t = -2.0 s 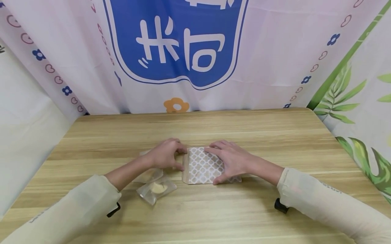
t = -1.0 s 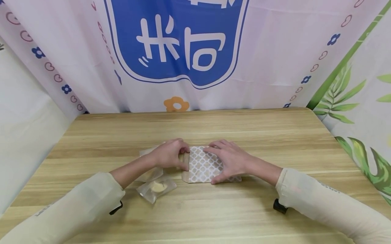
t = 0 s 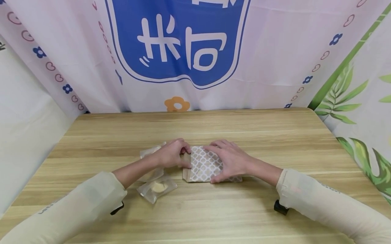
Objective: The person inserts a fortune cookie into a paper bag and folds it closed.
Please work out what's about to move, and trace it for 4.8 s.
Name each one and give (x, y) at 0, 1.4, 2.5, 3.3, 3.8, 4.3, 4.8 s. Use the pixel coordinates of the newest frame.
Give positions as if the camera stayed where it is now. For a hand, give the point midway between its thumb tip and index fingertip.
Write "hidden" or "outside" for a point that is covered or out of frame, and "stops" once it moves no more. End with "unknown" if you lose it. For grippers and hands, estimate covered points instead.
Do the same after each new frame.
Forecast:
left hand: (185, 161) (185, 157) (187, 154) (186, 152) (185, 152) (186, 154) (186, 158)

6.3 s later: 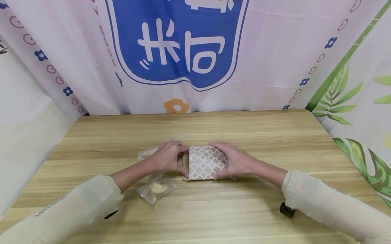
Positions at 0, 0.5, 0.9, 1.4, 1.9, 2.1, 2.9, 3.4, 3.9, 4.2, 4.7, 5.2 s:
left hand: (184, 164) (185, 160) (186, 157) (185, 157) (184, 159) (184, 159) (184, 158) (184, 157) (184, 157) (184, 157) (184, 158) (181, 153)

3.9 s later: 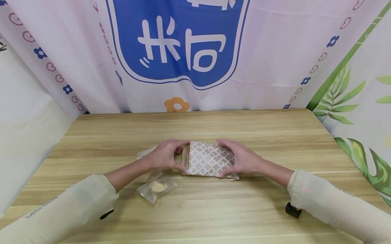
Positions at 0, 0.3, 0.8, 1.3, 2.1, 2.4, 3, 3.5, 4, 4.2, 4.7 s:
left hand: (184, 156) (184, 156) (184, 157) (181, 152) (155, 150) (153, 149) (151, 145) (148, 149) (145, 154) stops

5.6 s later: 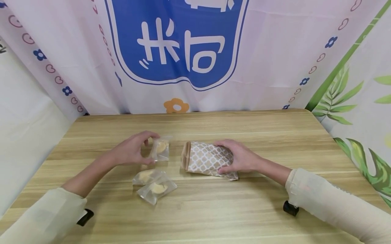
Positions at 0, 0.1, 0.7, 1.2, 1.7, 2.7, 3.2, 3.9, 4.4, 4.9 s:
fortune cookie in clear wrapper: (161, 148) (162, 148) (169, 150) (173, 152) (177, 152) (180, 154) (181, 155) (182, 156) (183, 156) (186, 157)
left hand: (152, 150) (153, 150) (160, 151) (164, 152) (168, 152) (173, 154) (178, 156) (175, 156) (175, 154) (182, 155)

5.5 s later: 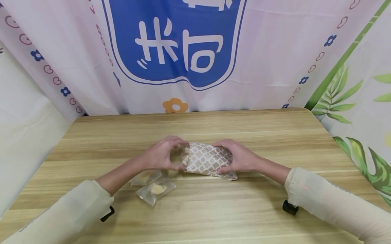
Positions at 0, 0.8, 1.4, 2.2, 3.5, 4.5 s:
left hand: (182, 157) (180, 157) (181, 158) (181, 158) (181, 155) (163, 163)

